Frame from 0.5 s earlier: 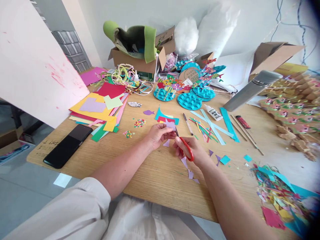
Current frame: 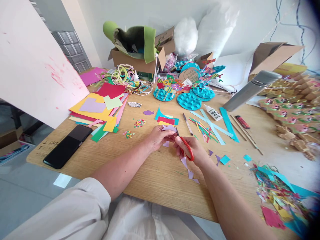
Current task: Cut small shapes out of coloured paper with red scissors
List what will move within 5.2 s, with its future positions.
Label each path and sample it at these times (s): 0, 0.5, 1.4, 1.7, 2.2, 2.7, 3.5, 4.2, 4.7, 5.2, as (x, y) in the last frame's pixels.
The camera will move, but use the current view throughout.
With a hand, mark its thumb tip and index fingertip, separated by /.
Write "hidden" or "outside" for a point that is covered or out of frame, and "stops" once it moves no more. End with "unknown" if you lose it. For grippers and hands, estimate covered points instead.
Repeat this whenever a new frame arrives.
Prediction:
left hand: (176, 133)/(175, 133) (175, 132)/(174, 131) (175, 132)/(174, 131) (175, 133)/(174, 132) (175, 132)/(174, 132) (175, 133)/(174, 132) (175, 133)/(174, 131) (176, 130)/(173, 130) (174, 126)/(169, 127) (175, 129)/(171, 127)

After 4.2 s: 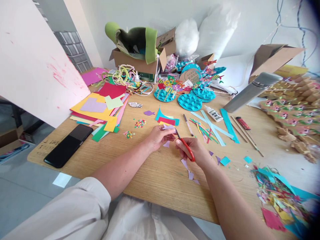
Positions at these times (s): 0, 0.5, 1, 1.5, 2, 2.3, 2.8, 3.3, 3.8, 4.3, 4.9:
purple paper fish cutout: (169, 128) (170, 130) (172, 132) (172, 135) (173, 138) stops
right hand: (171, 142)/(182, 152) (172, 143)/(183, 152) (173, 141)/(178, 151) (174, 141)/(178, 151) (174, 141)/(178, 152) (174, 142)/(178, 152) (174, 141)/(178, 152) (174, 140)/(176, 151) stops

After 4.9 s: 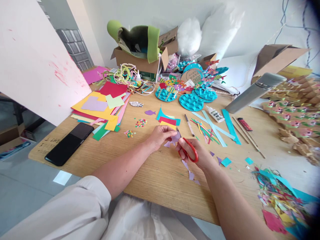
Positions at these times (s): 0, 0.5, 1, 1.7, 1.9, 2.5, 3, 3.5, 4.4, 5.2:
red scissors: (187, 145) (192, 138) (200, 135) (206, 135) (205, 134) (201, 135) (199, 136) (198, 136) (183, 147) (226, 134)
purple paper fish cutout: (175, 137) (176, 137) (182, 138) (149, 110) (149, 109) hidden hidden hidden (154, 112) (149, 111)
curved purple paper scrap: (167, 145) (167, 145) (167, 145) (167, 145) (167, 145) (167, 145) (167, 145) (167, 145) (167, 145) (190, 164)
left hand: (178, 133)/(174, 134) (179, 133)/(176, 134) (182, 140)/(177, 140) (146, 112)/(146, 115) (145, 111)/(145, 113) (153, 116)/(155, 112) (157, 116)/(155, 112) (156, 113)/(155, 111) (152, 113)/(156, 111) (182, 171)/(191, 161)
right hand: (175, 140)/(176, 150) (177, 140)/(180, 139) (185, 134)/(189, 131) (193, 129)/(196, 130) (192, 130)/(195, 130) (190, 131)/(192, 132) (188, 131)/(191, 134) (188, 131)/(189, 134) (181, 141)/(178, 141) (211, 126)/(212, 125)

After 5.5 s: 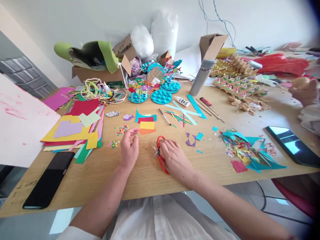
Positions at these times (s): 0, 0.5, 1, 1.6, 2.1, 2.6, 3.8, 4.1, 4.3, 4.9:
red scissors: (160, 154) (182, 150) (207, 148) (163, 124) (155, 120) (155, 120) (161, 123) (158, 126) (158, 126) (153, 139)
small yellow paper rectangle: (147, 125) (147, 125) (147, 125) (147, 125) (147, 126) (146, 126) (149, 130) (142, 127) (141, 126) (132, 123)
dark purple paper scrap: (190, 143) (191, 135) (203, 138) (214, 141) stops
left hand: (137, 135)/(139, 130) (144, 137)/(145, 134) (142, 136)/(144, 133) (144, 133)/(146, 129) (149, 137)/(148, 132) (149, 137)/(148, 131) (149, 132)/(146, 135) (145, 129)/(143, 131) (146, 129)/(145, 130) (140, 126)/(139, 125)
right hand: (161, 153)/(158, 150) (182, 148)/(180, 144) (205, 145)/(203, 140) (159, 126)/(160, 123) (153, 121)/(155, 121) (154, 120)/(153, 120) (149, 124)/(155, 122) (146, 129)/(152, 126) (147, 126)/(152, 126) (141, 136)/(149, 144)

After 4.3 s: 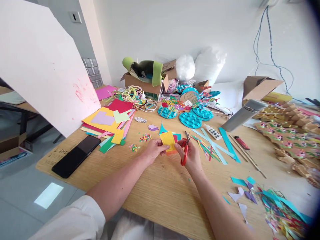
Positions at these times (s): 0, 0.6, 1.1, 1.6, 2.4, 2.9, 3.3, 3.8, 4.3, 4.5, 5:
red scissors: (186, 149) (175, 159) stops
small yellow paper rectangle: (168, 141) (161, 135) (162, 137) stops
left hand: (172, 146)/(169, 146) (167, 141)/(165, 139) (170, 143)/(167, 141) (170, 144)/(168, 142) (169, 144)/(166, 142) (169, 144)/(166, 142) (168, 144)/(165, 143) (169, 145)/(167, 143) (169, 144)/(167, 143) stops
right hand: (174, 144)/(178, 145) (165, 151)/(168, 163) (164, 152)/(169, 165) (165, 151)/(168, 163) (164, 151)/(168, 164) stops

